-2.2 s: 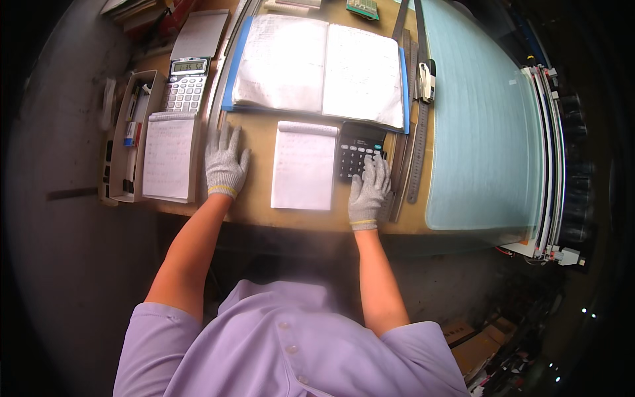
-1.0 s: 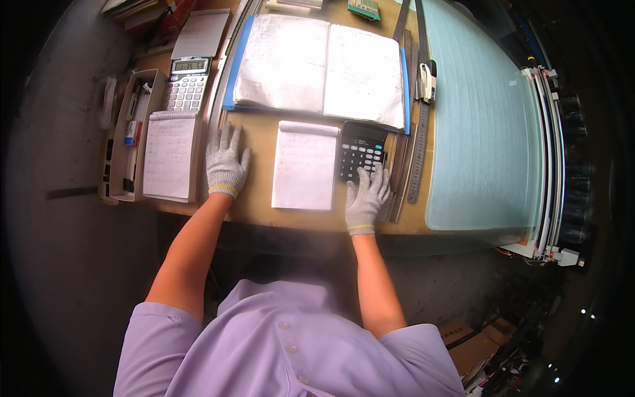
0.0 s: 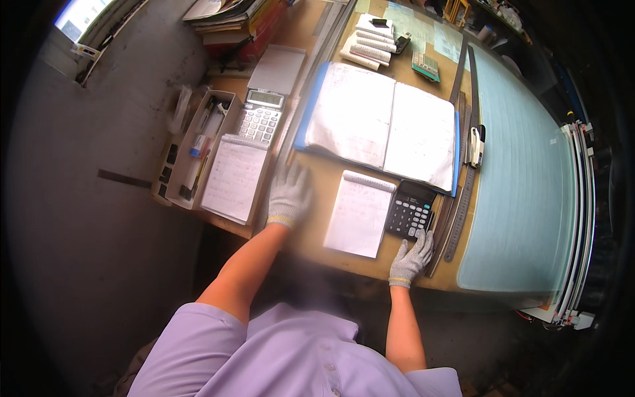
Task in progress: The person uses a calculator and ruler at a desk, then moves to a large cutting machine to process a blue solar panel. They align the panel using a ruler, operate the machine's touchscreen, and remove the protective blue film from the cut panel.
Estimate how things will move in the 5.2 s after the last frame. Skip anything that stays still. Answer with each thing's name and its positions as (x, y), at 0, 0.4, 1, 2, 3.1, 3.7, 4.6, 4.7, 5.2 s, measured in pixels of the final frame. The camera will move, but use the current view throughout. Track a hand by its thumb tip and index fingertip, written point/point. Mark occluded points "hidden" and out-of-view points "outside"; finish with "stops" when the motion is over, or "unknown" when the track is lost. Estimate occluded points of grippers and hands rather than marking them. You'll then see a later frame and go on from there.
right hand: (405, 242)/(424, 230) (405, 241)/(425, 230) (402, 219)/(421, 201) (395, 238)/(402, 224) (399, 237)/(410, 226) (410, 221)/(422, 208) (405, 217)/(420, 203) stops

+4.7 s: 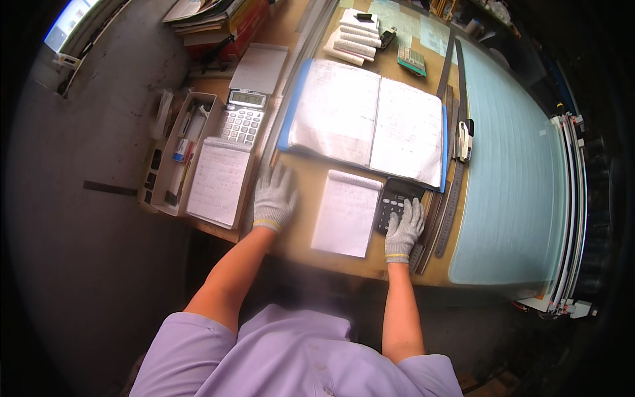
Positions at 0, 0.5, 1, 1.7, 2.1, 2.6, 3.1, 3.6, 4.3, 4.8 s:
black and white stapler: (465, 140) (465, 140) (465, 140) (465, 140) (465, 140) (465, 140) (465, 140) (465, 140) (468, 138) (479, 163)
left hand: (295, 191)/(288, 168) (295, 192)/(288, 168) (295, 191)/(289, 168) (294, 191)/(289, 167) (295, 191)/(289, 167) (294, 192)/(288, 168) (290, 189)/(286, 165) (284, 186)/(282, 164) stops
right hand: (393, 214)/(408, 201) (393, 214)/(408, 200) (393, 214)/(408, 200) (393, 214)/(408, 200) (394, 214)/(408, 200) (393, 214)/(408, 200) (402, 219)/(414, 207) (431, 256)/(436, 250) (460, 151)/(470, 154) (470, 199)/(475, 198)

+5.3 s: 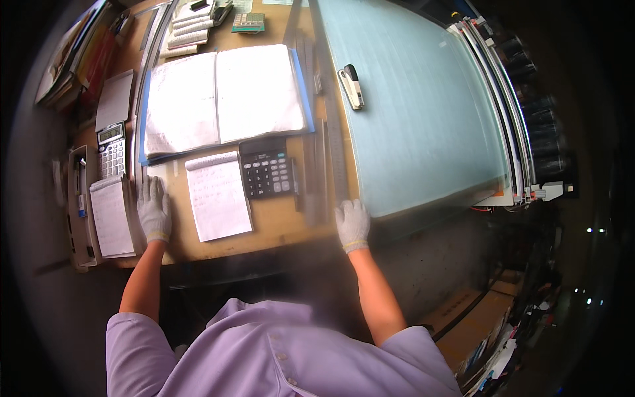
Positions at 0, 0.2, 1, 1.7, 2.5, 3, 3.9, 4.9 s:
black and white stapler: (351, 87) (351, 87) (351, 87) (351, 81) (339, 80) stops
long steel ruler: (332, 117) (341, 123) (415, 163) (400, 166) stops
left hand: (163, 196)/(154, 177) (165, 196)/(155, 177) (164, 195)/(155, 177) (200, 237)/(175, 229) (337, 224)/(334, 198) (326, 257)/(321, 256) (338, 359)/(338, 357) (354, 396)/(355, 396)
right hand: (338, 213)/(344, 211) (350, 263)/(368, 253) (379, 242)/(391, 240) (344, 101)/(357, 89) (350, 173)/(347, 157) (342, 199)/(340, 195) (347, 214)/(338, 208) (367, 221)/(364, 212)

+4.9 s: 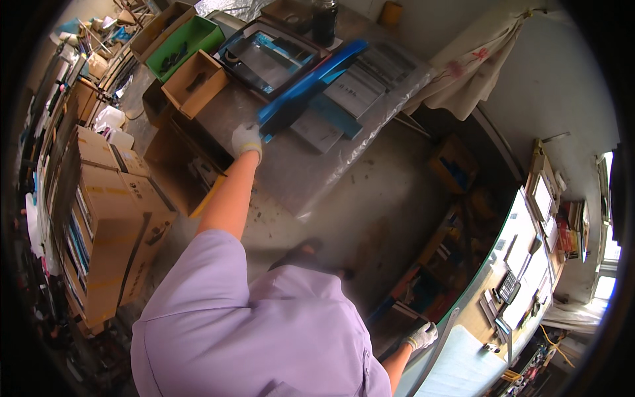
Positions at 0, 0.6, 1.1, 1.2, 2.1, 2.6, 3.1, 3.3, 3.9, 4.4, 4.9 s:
long steel ruler: (433, 359) (433, 359) (433, 359) (433, 359) (433, 359) (396, 392) outside outside outside outside outside
left hand: (257, 125)/(250, 124) (270, 140)/(260, 125) (279, 125)/(269, 113) (282, 120)/(271, 110) (396, 277)/(418, 268) (441, 287)/(453, 295) (412, 342)/(414, 344) (387, 363)/(390, 366) (351, 384)/(359, 391) outside outside
right hand: (429, 322)/(432, 323) (421, 323)/(425, 324) (413, 329)/(415, 329) (411, 331)/(413, 332) (410, 359)/(418, 365) (406, 355)/(415, 361) (352, 379)/(358, 390) (333, 392)/outside (239, 393)/(237, 396) outside outside

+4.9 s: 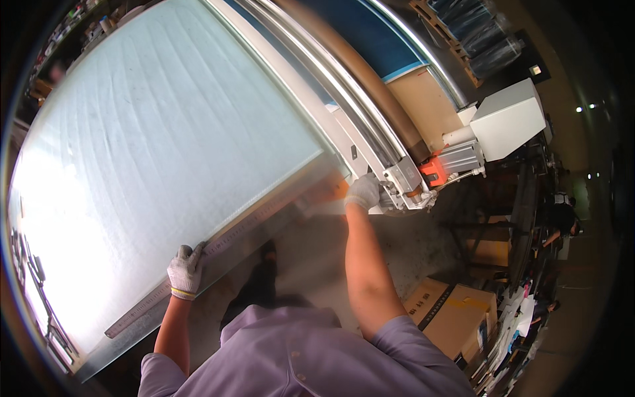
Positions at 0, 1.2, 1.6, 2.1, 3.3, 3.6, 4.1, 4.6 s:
long steel ruler: (228, 235) (233, 232) (231, 243) (232, 250) (261, 249) stops
left hand: (202, 256)/(203, 242) (258, 233)/(253, 213) (217, 242)/(205, 232) (204, 237)/(188, 228) (328, 201)/(327, 192) (361, 163)/(359, 164) (349, 187)/(359, 187) (361, 154)/(363, 167)
right hand: (361, 181)/(369, 180) (420, 171)/(422, 167) (417, 167)/(417, 164) (398, 154)/(403, 151) (384, 161)/(388, 160) (386, 165)/(388, 163) (383, 170)/(387, 168) (384, 170)/(387, 165)

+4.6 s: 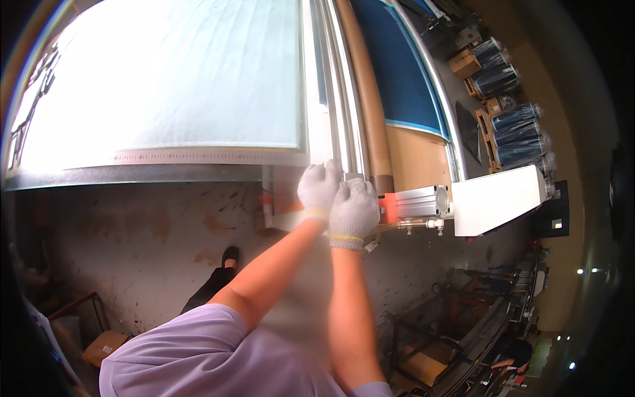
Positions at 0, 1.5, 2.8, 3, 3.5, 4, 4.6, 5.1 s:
blue film sheet on a roll: (397, 69) (397, 69) (397, 69) (397, 69) (372, 71) (366, 73) (375, 63) (375, 63)
left hand: (333, 162)/(330, 179) (312, 112)/(311, 106) (281, 297)/(274, 303) (319, 307)/(315, 315) (345, 332)/(338, 341) (345, 336)/(338, 344) (328, 326)/(319, 333) (307, 287)/(295, 293)
right hand: (344, 184)/(350, 182) (331, 188)/(347, 177) (481, 202)/(477, 205) (441, 196)/(440, 196) (399, 181)/(396, 182) (393, 185)/(392, 186) (406, 188)/(405, 186) (490, 219)/(490, 226)

